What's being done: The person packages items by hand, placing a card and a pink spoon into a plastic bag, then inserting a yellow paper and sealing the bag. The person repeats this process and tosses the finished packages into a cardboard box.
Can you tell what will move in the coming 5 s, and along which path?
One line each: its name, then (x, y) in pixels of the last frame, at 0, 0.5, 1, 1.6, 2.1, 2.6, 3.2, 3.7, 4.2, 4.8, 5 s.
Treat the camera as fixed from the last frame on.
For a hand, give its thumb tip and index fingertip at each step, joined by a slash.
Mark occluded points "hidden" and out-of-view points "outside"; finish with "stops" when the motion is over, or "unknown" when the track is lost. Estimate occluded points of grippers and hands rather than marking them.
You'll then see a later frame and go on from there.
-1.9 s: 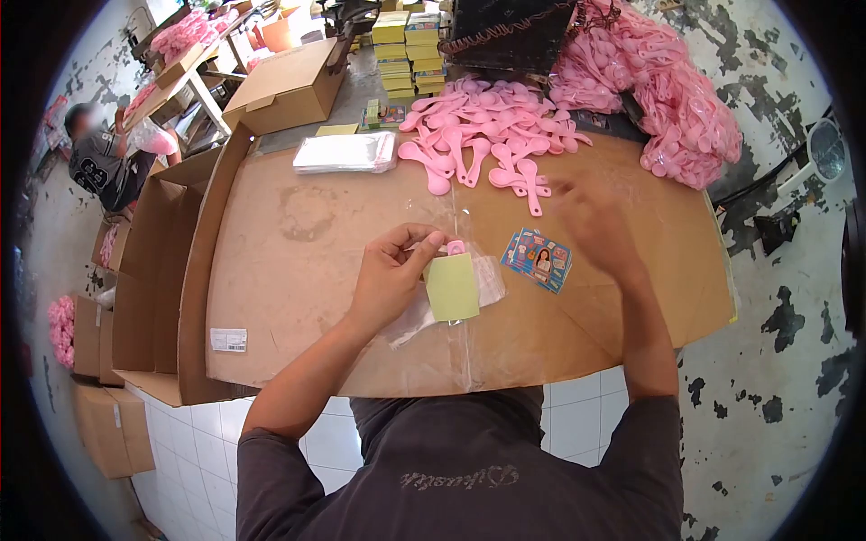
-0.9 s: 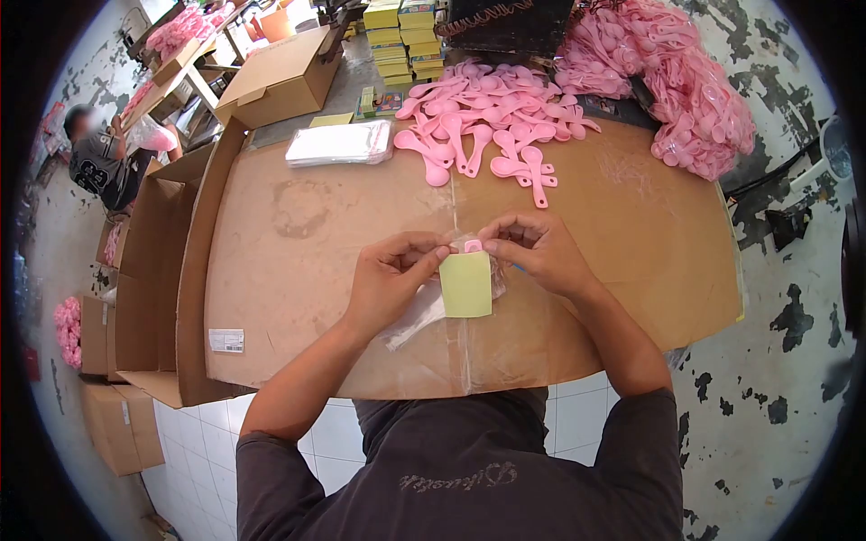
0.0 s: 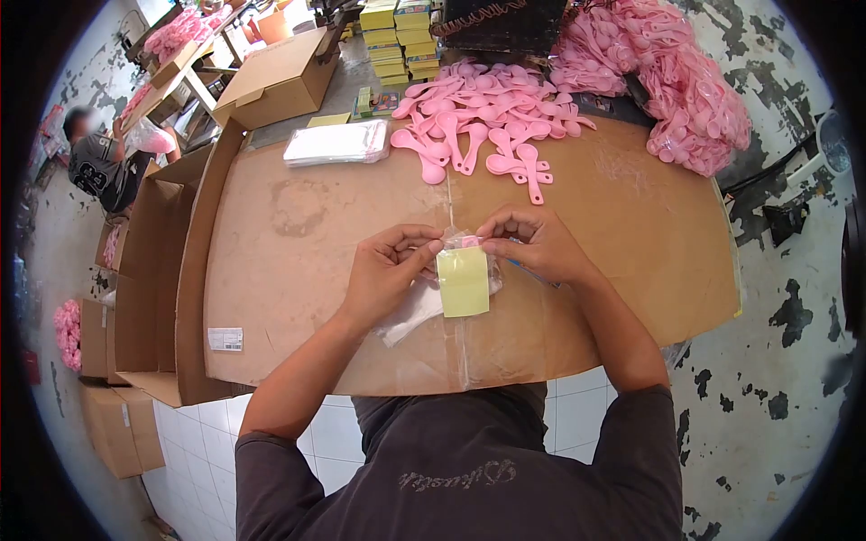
clear packet with yellow-backed card and pink spoon: (463, 279) (459, 280) (164, 259) hidden hidden hidden hidden hidden hidden hidden hidden
blue picture card with yellow back: hidden hidden (546, 255) (502, 252) (498, 259) (502, 242) (465, 257) (437, 290) (432, 283) (435, 318) (427, 327)
clear plastic bag: hidden hidden (426, 282) (434, 279) (426, 278) (429, 282) (434, 286) (434, 292) (429, 289) (438, 310) (431, 314)
pink plastic spoon: (532, 172) (532, 172) (532, 172) (532, 172) (532, 172) (532, 172) (532, 172) (525, 166) (484, 232) (450, 297) (444, 300)
left hand: (438, 247)/(441, 236) (441, 266)/(442, 249) (308, 269)/(313, 245) (428, 259)/(421, 249) (424, 248)/(417, 243) (445, 264)/(444, 238) (449, 269)/(451, 240) (441, 264)/(445, 245) (437, 258)/(441, 235) (453, 279)/(465, 261) (449, 286)/(469, 270)
right hand: (486, 248)/(479, 236) (485, 272)/(468, 224) (552, 253)/(551, 227) (514, 250)/(509, 230) (504, 252)/(499, 236) (509, 233)/(506, 215) (490, 246)/(485, 230) (533, 192)/(540, 176) (525, 230)/(504, 212) (478, 278)/(435, 232) (485, 274)/(449, 245)

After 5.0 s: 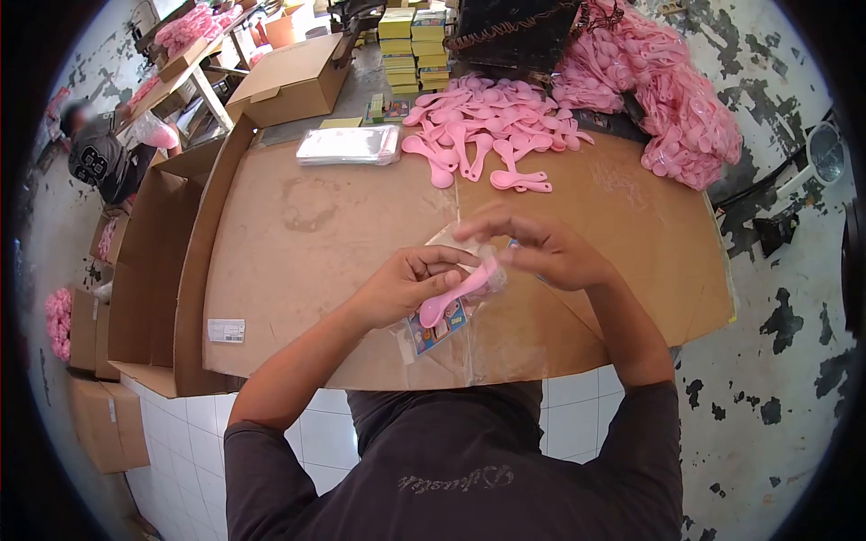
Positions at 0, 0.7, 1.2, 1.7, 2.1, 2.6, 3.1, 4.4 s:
blue picture card with yellow back: (438, 318) (489, 267) (480, 303) (466, 281) (474, 278) (478, 274) (480, 275) (169, 267)
clear plastic bag: (444, 304) (487, 253) (481, 298) (465, 271) (475, 273) (478, 270) (481, 273) (170, 266)
pink plastic spoon: (457, 291) (483, 267) hidden hidden hidden hidden hidden (170, 266)
left hand: (462, 277)/(478, 265) (485, 246)/(488, 202) (487, 263)/(488, 228) (457, 240)/(463, 219) (461, 240)/(464, 224) (455, 240)/(463, 230) (447, 243)/(460, 234) (356, 240)/(360, 217)
right hand: (499, 264)/(466, 237) (521, 213)/(514, 200) (502, 233)/(502, 215) (620, 187)/(617, 166) (488, 259)/(479, 228) (498, 237)/(489, 229) (509, 242)/(495, 238) (550, 256)/(549, 230)

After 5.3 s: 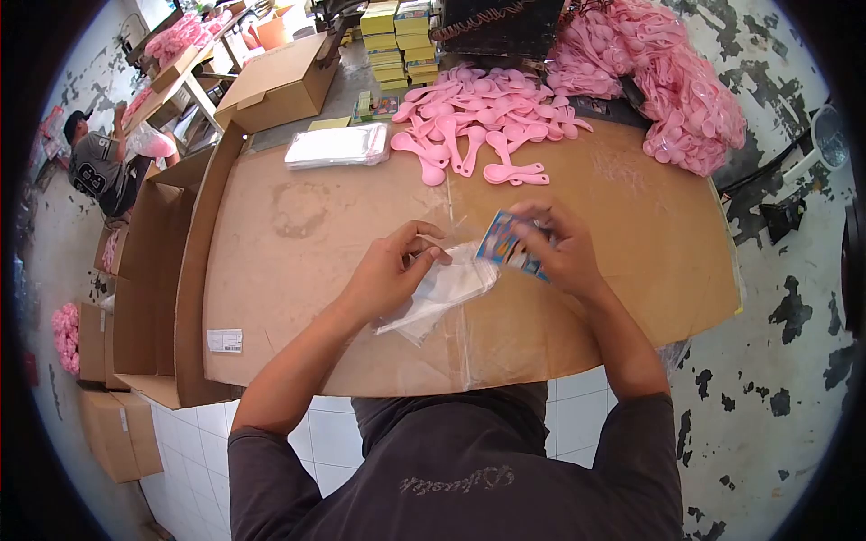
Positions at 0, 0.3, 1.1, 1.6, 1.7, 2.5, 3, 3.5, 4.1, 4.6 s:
blue picture card with yellow back: (510, 243) (485, 273) (475, 278) (453, 277) (445, 276) (436, 272) (445, 287) (450, 292) (475, 278) (487, 282)
clear plastic bag: (436, 287) (427, 281) (444, 304) (441, 288) (438, 286) (431, 282) (440, 293) (449, 293) (472, 281) (487, 282)
pink plastic spoon: (510, 172) (510, 172) (510, 172) (510, 172) (510, 172) (480, 227) (444, 288) (447, 297) (472, 300) hidden
left hand: (436, 254)/(439, 237) (412, 234)/(417, 222) (463, 280)/(467, 280) (453, 262)/(460, 258) (447, 258)/(455, 254) (436, 249)/(445, 246) (452, 269)/(460, 260) (444, 270)/(457, 242) (465, 256)/(477, 231) (471, 257)/(481, 228)
right hand: (509, 234)/(505, 218) (485, 265)/(477, 250) (492, 262)/(476, 245) (478, 261)/(475, 248) (480, 248)/(476, 237) (503, 229)/(483, 211) (477, 273)/(437, 253) (480, 270)/(473, 263) (497, 241)/(490, 231) (498, 239)/(494, 226)

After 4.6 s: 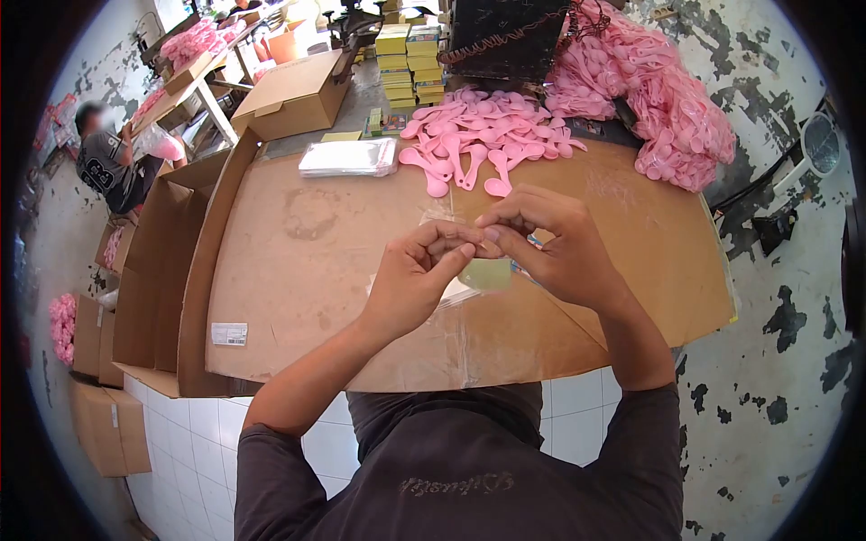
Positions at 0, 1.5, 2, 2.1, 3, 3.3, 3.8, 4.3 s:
blue picture card with yellow back: (486, 273) (477, 296) (466, 300) (461, 293) (466, 270) (466, 275) (469, 277) (472, 281)
clear plastic bag: (486, 270) (477, 286) (466, 289) (461, 285) (466, 270) (466, 274) (469, 276) (472, 281)
pink plastic spoon: hidden (468, 312) (456, 317) (456, 307) (467, 284) (466, 286) (470, 287) (472, 295)
left hand: (472, 252)/(481, 228) (474, 256)/(478, 237) (466, 260)/(470, 231) (453, 251)/(460, 230) (446, 239)/(454, 233) (449, 245)/(456, 237) (446, 253)/(459, 243) (451, 255)/(460, 243)
right hand: (495, 234)/(492, 223) (498, 233)/(500, 215) (532, 202)/(534, 195) (568, 187)/(567, 184) (482, 252)/(472, 237) (488, 243)/(481, 237) (501, 250)/(488, 245) (496, 256)/(486, 247)

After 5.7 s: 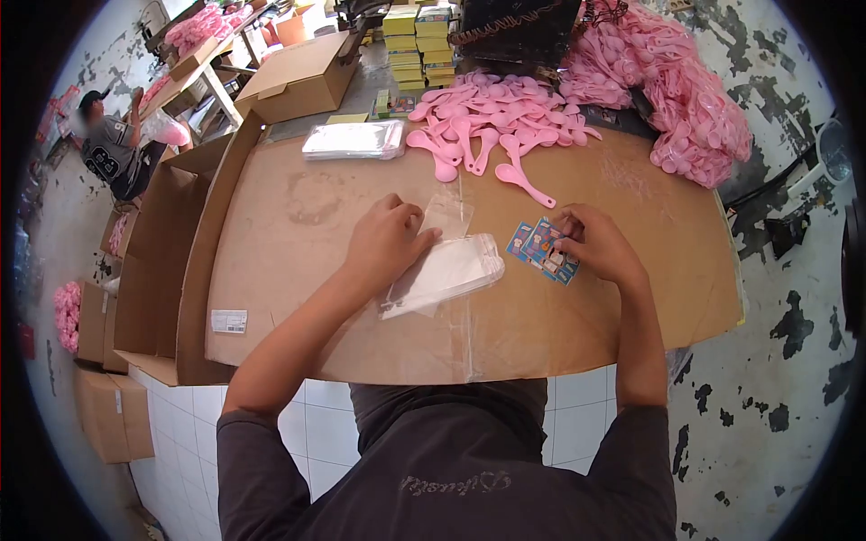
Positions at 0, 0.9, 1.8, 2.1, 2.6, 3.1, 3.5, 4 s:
blue picture card with yellow back: (555, 249) (519, 221) (507, 249) (502, 248) (497, 241) (469, 231) (461, 232) (437, 258)
left hand: (428, 233)/(415, 218) (460, 249)/(459, 213) (463, 261)/(469, 223) (462, 260)/(466, 223) (457, 252)/(458, 217) (453, 242)/(451, 212) stops
right hand: (559, 248)/(561, 229) (523, 217)/(519, 200) (506, 246)/(496, 235) (503, 241)/(494, 230) (498, 238)/(492, 225) (493, 224)/(488, 205) (485, 226)/(481, 212) (536, 193)/(540, 185)

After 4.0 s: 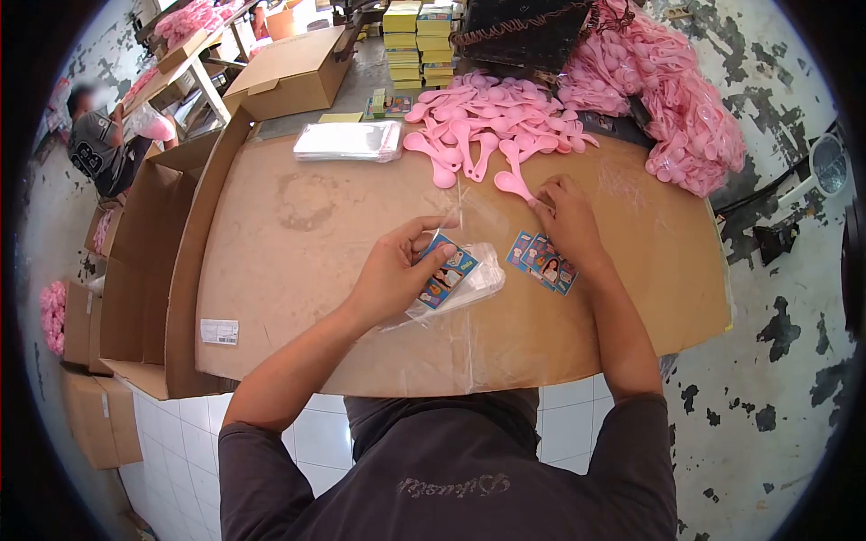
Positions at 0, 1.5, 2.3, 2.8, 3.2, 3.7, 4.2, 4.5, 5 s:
blue picture card with yellow back: (442, 272) (443, 275) (441, 298) (443, 301) (439, 317) (460, 309) (460, 298) (452, 314) (445, 326)
clear plastic bag: (434, 283) (438, 283) (443, 297) (447, 298) (442, 313) (461, 302) (460, 287) (455, 302) (450, 315)
pink plastic spoon: (521, 191) (505, 236) (492, 259) (487, 267) (465, 291) (458, 311) (470, 277) (463, 284) (465, 296)
left hand: (454, 253)/(455, 227) (459, 263)/(463, 232) (468, 271)/(474, 246) (466, 271)/(467, 260) (466, 266)/(468, 253) (432, 254)/(451, 207) (468, 266)/(476, 228) (457, 259)/(467, 231) (464, 279)/(471, 245)
right hand: (537, 202)/(541, 194) (536, 219)/(528, 213) (509, 242)/(486, 211) (508, 253)/(486, 231) (468, 292)/(448, 215) (469, 269)/(461, 259) (489, 240)/(482, 228) (482, 236)/(483, 221) (493, 216)/(501, 204)

